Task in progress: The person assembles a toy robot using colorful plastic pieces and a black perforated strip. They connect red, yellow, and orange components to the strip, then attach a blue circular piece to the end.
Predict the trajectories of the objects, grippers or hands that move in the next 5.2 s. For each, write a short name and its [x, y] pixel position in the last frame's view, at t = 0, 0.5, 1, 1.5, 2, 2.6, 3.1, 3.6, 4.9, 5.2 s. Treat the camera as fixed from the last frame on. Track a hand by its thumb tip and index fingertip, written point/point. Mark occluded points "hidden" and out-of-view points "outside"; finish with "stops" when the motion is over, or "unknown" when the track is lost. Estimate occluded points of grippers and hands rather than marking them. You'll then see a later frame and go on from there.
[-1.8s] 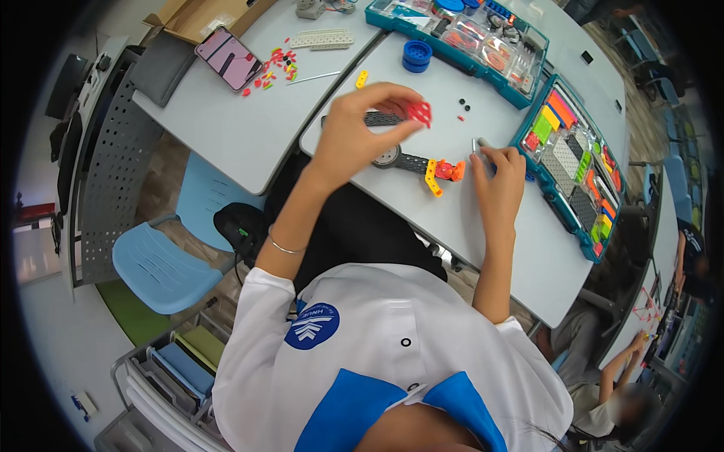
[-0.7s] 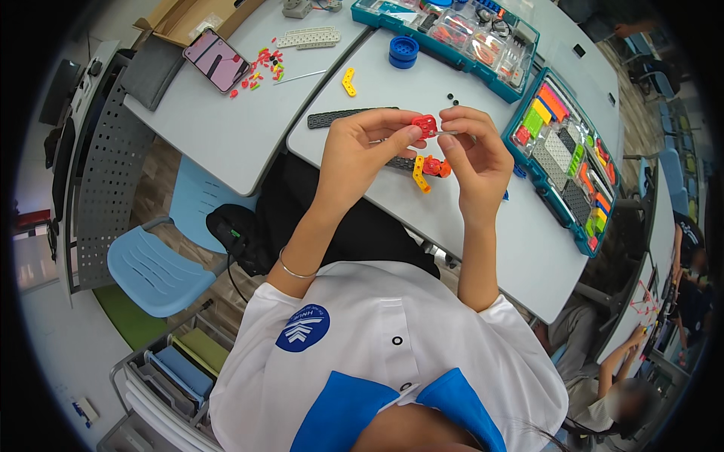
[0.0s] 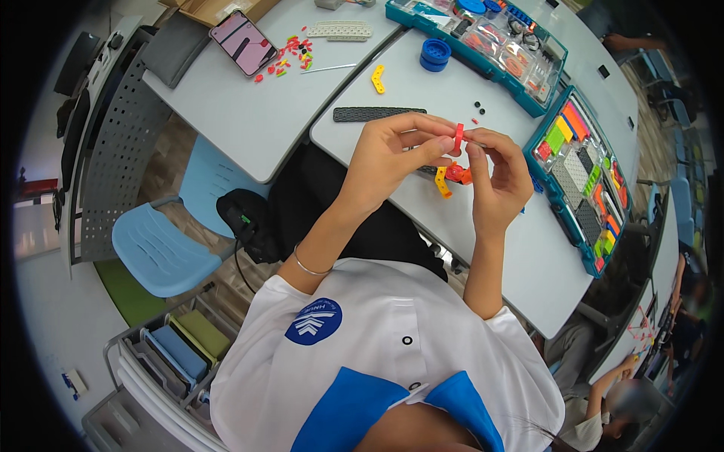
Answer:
red square plastic connector: [458, 139] [456, 145] [458, 150] [445, 166] [438, 153] [409, 132] [420, 133] [436, 138] [448, 164] [401, 118]
short metal shaft: [467, 139] [474, 146] [473, 153] hidden hidden hidden hidden hidden [442, 146] hidden
small red pin: [474, 121] [474, 121] [474, 121] [474, 121] [474, 121] [474, 121] [471, 124] [444, 129] hidden hidden
left hand: [446, 141]/[451, 130] [451, 152]/[455, 127] [453, 157]/[459, 135] [434, 166]/[436, 148] [435, 165]/[438, 143] [409, 137]/[411, 120] [418, 147]/[419, 122] [433, 155]/[436, 127] [426, 172]/[445, 148] [400, 129]/[403, 109]
right hand: [468, 147]/[475, 135] [468, 150]/[472, 139] [462, 155]/[466, 146] [454, 161]/[445, 146] [451, 160]/[447, 143] [501, 149]/[503, 142] [471, 121]/[472, 117] [446, 147]/[449, 139] [441, 170]/[454, 156] [498, 149]/[506, 141]

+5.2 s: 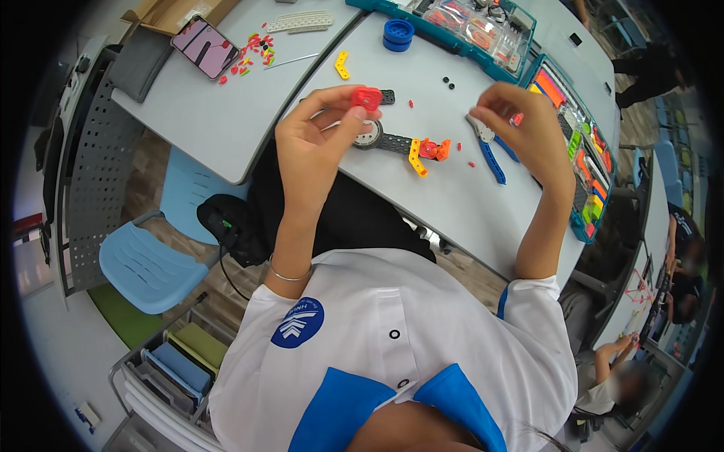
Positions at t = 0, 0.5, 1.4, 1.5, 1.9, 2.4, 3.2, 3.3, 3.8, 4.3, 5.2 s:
red square plastic connector: [366, 99] [356, 92] [420, 121] [420, 122] [420, 122] [407, 133] [409, 76] [408, 78] [411, 77] [413, 76] [413, 89]
black perforated strip: [348, 98] [348, 98] [348, 98] [348, 98] [348, 98] [348, 98] [363, 87] [365, 85] [373, 86] [377, 79] [378, 92]
left hand: [366, 111]/[367, 91] [355, 102]/[353, 82] [409, 132]/[412, 106] [409, 133]/[413, 108] [406, 133]/[412, 112] [401, 152]/[396, 122] [363, 98]/[367, 79] [367, 95]/[371, 76] [369, 96]/[374, 76] [370, 94]/[376, 68] [396, 104]/[388, 87]
right hand: [472, 122]/[480, 113] [480, 155]/[481, 150] [427, 134]/[429, 150] [427, 135]/[430, 152] [425, 130]/[425, 151] [417, 137]/[413, 125] [420, 76]/[406, 69] [418, 78]/[404, 70] [420, 80]/[409, 69] [420, 85]/[417, 54] [423, 104]/[411, 71]

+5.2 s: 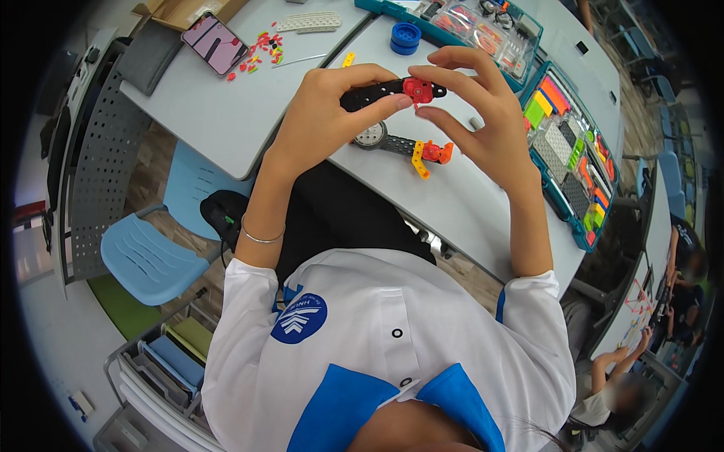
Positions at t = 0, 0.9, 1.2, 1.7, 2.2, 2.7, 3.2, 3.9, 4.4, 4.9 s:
red square plastic connector: [417, 90] [421, 102] [416, 100] [416, 96] [388, 81] [385, 87] [384, 84] [398, 94] [404, 100] [392, 101]
black perforated strip: [382, 93] [374, 88] [373, 93] [383, 101] [358, 85] [355, 91] [352, 95] [361, 112] [367, 116] [353, 109]
blue-handled pliers: [484, 134] [484, 134] [484, 134] [489, 142] [492, 146] [489, 142] [499, 157] [431, 161] [430, 161] [495, 159]
left hand: [400, 105]/[393, 88] [410, 106]/[409, 90] [407, 109]/[400, 97] [411, 111]/[407, 105] [386, 86]/[386, 87] [383, 92]/[383, 92] [384, 96]/[384, 92] [389, 110]/[385, 88] [391, 113]/[389, 91] [388, 112]/[379, 97]
right hand: [426, 105]/[415, 73] [426, 123]/[421, 83] [422, 120]/[425, 96] [424, 115]/[432, 100] [495, 174]/[509, 156] [486, 156]/[500, 140] [493, 183]/[502, 160] [439, 191]/[426, 152] [436, 190]/[425, 153] [489, 173]/[511, 151]

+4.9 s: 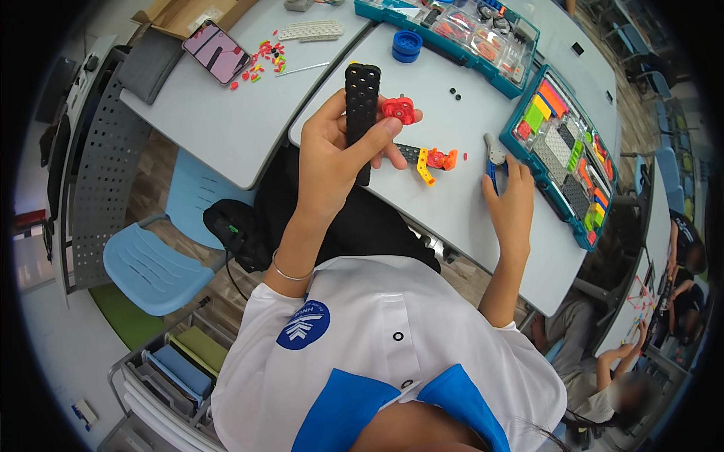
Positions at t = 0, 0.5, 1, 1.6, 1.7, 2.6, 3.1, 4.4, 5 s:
red square plastic connector: [398, 111] [434, 151] [434, 151] [439, 155] [437, 150] [436, 154] [423, 142] [410, 143] [429, 156]
black perforated strip: [361, 120] [400, 140] [395, 146] [403, 146] [403, 145] [405, 142] [385, 144] [363, 140] [382, 149]
blue-handled pliers: [497, 164] [499, 168] [499, 168] [499, 168] [499, 168] [499, 168] [499, 168] [485, 153] [493, 160]
short metal shaft: [402, 98] hidden hidden hidden hidden hidden hidden [417, 123] hidden
left hand: [395, 122]/[386, 107] [426, 159]/[421, 133] [428, 159]/[431, 132] [433, 164]/[439, 148] [432, 160]/[438, 143] [436, 158]/[439, 150] [423, 143]/[427, 134] [408, 147]/[413, 135] [422, 163]/[432, 147]
right hand: [491, 177]/[512, 155] [443, 157]/[439, 134] [439, 154]/[436, 135] [442, 153]/[437, 147] [444, 150]/[436, 144] [448, 147]/[424, 157] [491, 152]/[481, 150] [478, 174]/[490, 145] [455, 149]/[446, 145]

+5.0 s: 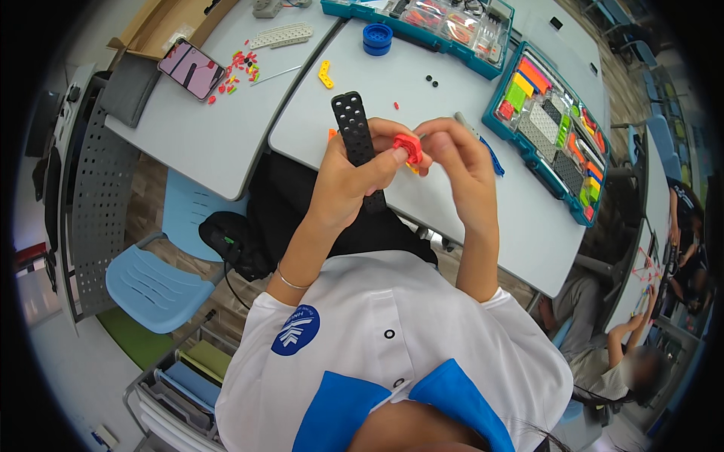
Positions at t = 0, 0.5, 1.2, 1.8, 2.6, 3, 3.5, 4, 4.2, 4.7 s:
red square plastic connector: [407, 148] [354, 139] [399, 131] [397, 132] [423, 139] [401, 160] [388, 150] [396, 150] stops
black perforated strip: [359, 146] [299, 151] [351, 144] [355, 153] [355, 151] [368, 157] [368, 145] [369, 149] [370, 150] [374, 155]
short metal shaft: hidden hidden [408, 139] hidden hidden hidden [390, 137] [389, 138] [388, 142] [388, 147]
left hand: [401, 156]/[410, 138] [350, 151]/[361, 131] [392, 144]/[389, 125] [392, 147]/[389, 126] [370, 133]/[390, 131] [395, 168]/[391, 148] [395, 159]/[379, 151] [398, 169]/[381, 151] [400, 170]/[382, 151] [404, 172]/[390, 155]
right hand: [434, 138]/[426, 134] [487, 122]/[470, 139] [409, 144]/[420, 137] [403, 143]/[415, 141] [431, 118]/[414, 134] [401, 140]/[403, 159] [400, 146]/[400, 140] [406, 151]/[398, 141] [405, 154]/[397, 144] [405, 160]/[400, 148]

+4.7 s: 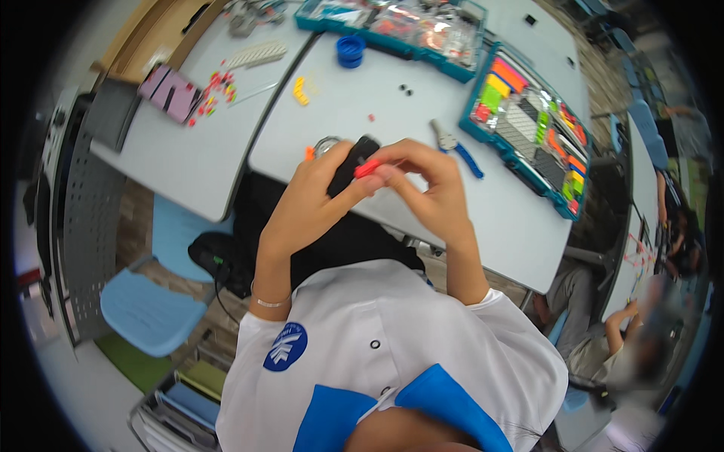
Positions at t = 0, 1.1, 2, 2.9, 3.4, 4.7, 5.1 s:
red square plastic connector: [368, 167] [370, 171] [392, 169] [377, 160] [361, 210] [462, 148] [457, 150]
black perforated strip: [348, 169] [370, 163] [369, 169] [349, 166] [334, 215] [414, 148] [409, 154]
short metal shaft: [362, 160] hidden [388, 155] hidden hidden hidden hidden
left hand: [379, 183]/[365, 168] [360, 170]/[360, 157] [383, 182]/[375, 156] [369, 168]/[365, 158] [347, 222]/[354, 198] [155, 116]/[162, 87] [153, 119]/[163, 90]
right hand: [379, 171]/[373, 160] [382, 175]/[377, 150] [397, 175]/[399, 145] [391, 171]/[387, 143] [411, 194]/[410, 176] [472, 138]/[461, 134] [467, 138]/[456, 135]

